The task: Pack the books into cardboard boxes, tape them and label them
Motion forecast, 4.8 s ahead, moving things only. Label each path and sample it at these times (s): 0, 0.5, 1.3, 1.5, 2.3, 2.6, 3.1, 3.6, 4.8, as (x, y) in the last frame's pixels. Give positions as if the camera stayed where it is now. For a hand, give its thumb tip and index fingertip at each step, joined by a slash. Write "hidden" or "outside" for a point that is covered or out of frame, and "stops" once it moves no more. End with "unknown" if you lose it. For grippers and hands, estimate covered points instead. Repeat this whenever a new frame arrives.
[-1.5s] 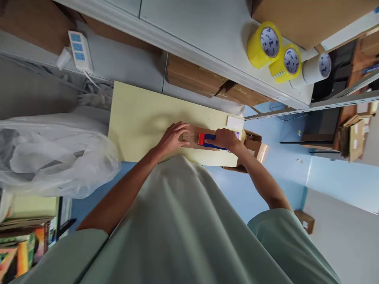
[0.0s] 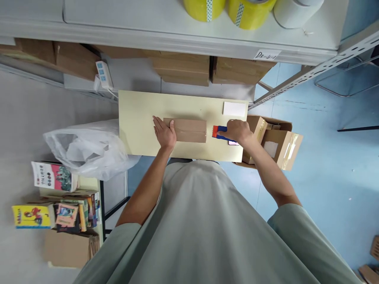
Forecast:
small brown cardboard box: (185, 130) (185, 130) (186, 130) (186, 130) (162, 123) (156, 126) (159, 124) stops
orange and blue tape dispenser: (221, 133) (213, 132) (215, 126) (213, 125) (194, 141) (196, 154) (201, 141) (201, 136) (200, 134)
left hand: (172, 120)/(158, 115) (171, 119)/(158, 115) (173, 120)/(160, 116) (179, 127)/(171, 126) (153, 139)/(149, 133) (152, 132)/(143, 118) (180, 114)/(178, 106) (179, 114)/(178, 105) (180, 113)/(178, 102)
right hand: (218, 133)/(228, 131) (212, 134)/(219, 133) (213, 127)/(217, 133) (210, 124)/(214, 132) (189, 147)/(199, 144) (189, 158)/(202, 153) (194, 148)/(202, 140) (194, 142)/(203, 133) (196, 140)/(202, 132)

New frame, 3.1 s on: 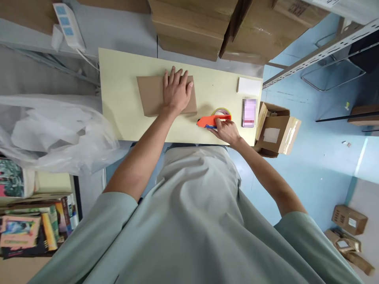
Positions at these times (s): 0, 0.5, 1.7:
orange and blue tape dispenser: (214, 121) (213, 115) (212, 113)
right hand: (208, 127)/(215, 119) (207, 121)/(214, 113) (207, 119)/(213, 112)

